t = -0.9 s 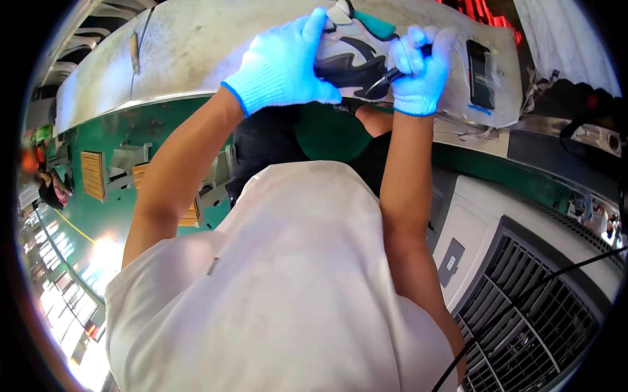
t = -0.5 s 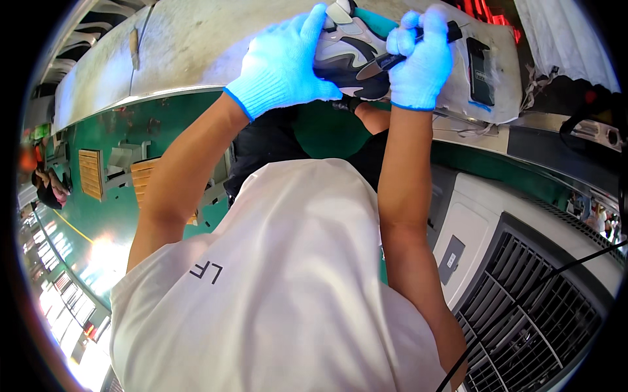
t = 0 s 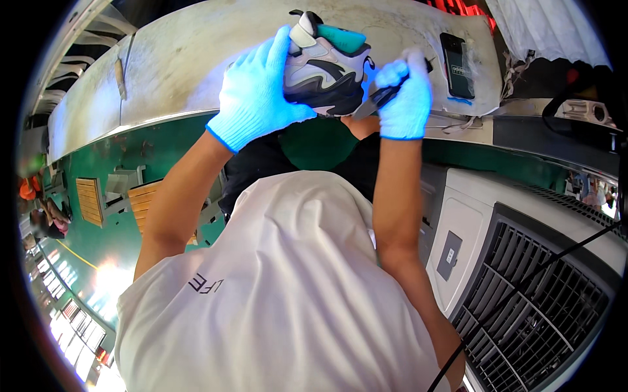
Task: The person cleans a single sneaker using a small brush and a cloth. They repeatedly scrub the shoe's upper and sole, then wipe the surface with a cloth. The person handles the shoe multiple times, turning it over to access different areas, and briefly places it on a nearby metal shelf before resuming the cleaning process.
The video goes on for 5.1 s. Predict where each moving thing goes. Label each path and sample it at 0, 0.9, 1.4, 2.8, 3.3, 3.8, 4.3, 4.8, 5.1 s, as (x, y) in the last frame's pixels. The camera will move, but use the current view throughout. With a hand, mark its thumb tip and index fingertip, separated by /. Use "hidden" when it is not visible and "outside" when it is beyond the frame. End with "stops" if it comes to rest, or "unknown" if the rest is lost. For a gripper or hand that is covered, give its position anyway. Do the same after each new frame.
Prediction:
grey and black sneaker with teal insert: (319, 76) (314, 79) (317, 73) (304, 101) (313, 123) (309, 125) (305, 119) (316, 39) (315, 34)
black-handled scraper knife: (387, 93) (368, 102) (365, 87) (371, 85) (352, 75) (330, 73) (308, 48) (396, 77) (362, 74)
left hand: (305, 106)/(288, 27) (306, 114)/(286, 33) (309, 110)/(289, 27) (306, 125)/(302, 82) (306, 127)/(302, 112) (309, 132)/(307, 114) (316, 137)/(312, 107) (319, 63)/(291, 5) (308, 62)/(297, 16)
right hand: (411, 50)/(405, 64) (381, 65)/(379, 76) (376, 48)/(370, 55) (353, 52)/(348, 53) (326, 70)/(328, 73) (313, 85)/(317, 87) (281, 52)/(284, 58) (385, 44)/(379, 56) (336, 76)/(350, 70)

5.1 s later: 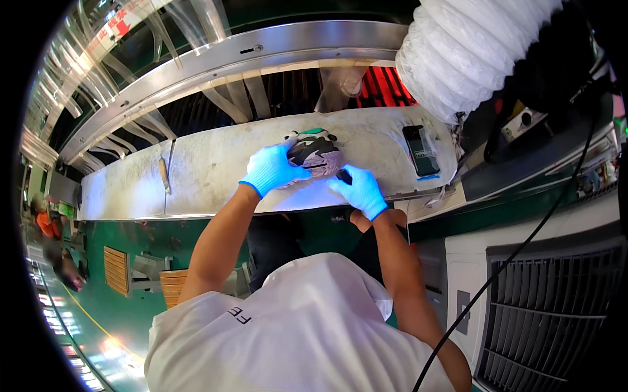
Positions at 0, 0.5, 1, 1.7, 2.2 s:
grey and black sneaker with teal insert: (309, 154) (310, 154) (328, 154) (307, 2) hidden
black-handled scraper knife: (345, 178) (346, 175) (350, 179) (357, 185) (357, 185)
left hand: (307, 176)/(295, 141) (308, 175)/(297, 144) (317, 177)/(310, 160) (276, 165)/(271, 161) (287, 169)/(283, 166)
right hand: (329, 183)/(340, 177) (331, 180)/(343, 177) (368, 149)/(373, 137) (344, 12)/(349, 5) unknown

